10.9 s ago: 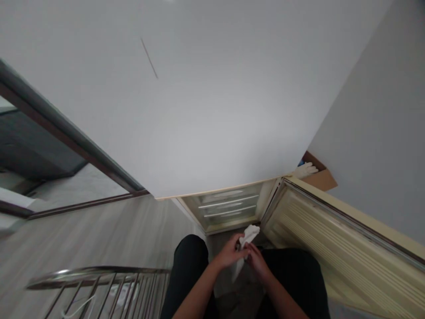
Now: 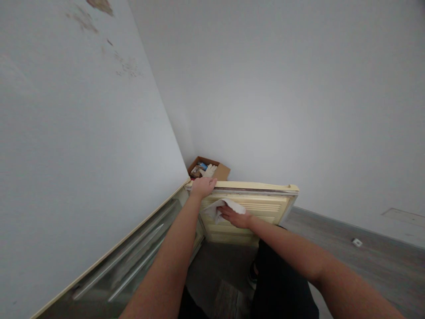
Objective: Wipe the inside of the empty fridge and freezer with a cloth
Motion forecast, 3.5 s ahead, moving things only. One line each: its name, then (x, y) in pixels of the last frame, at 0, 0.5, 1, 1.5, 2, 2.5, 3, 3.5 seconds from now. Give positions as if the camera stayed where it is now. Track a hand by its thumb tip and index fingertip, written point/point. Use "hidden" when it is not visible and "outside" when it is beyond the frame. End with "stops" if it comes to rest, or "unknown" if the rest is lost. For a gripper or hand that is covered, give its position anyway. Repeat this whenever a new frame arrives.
white cloth: (222, 209) (241, 204) (258, 200) (272, 196) (217, 208) (216, 208) (251, 202) (246, 204)
cream freezer door: (242, 210) (241, 207) (238, 206) (236, 201) (237, 200) (238, 199) (234, 203) (235, 204)

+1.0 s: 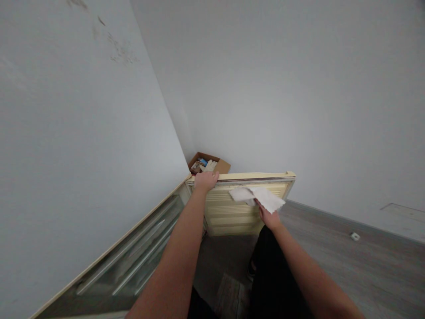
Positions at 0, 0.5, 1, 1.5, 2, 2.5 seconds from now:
white cloth: (259, 197) (273, 193) (218, 205) (217, 205) (252, 199) (247, 201)
right hand: (259, 209)/(255, 200) (263, 191)/(269, 190) (218, 203)/(220, 194) (223, 196)/(225, 195) (257, 186)/(256, 185) (249, 197)/(251, 194)

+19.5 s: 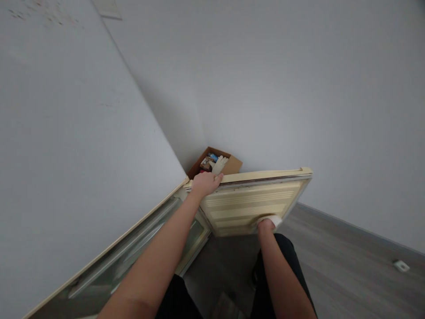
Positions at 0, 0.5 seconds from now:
white cloth: (245, 207) (293, 162)

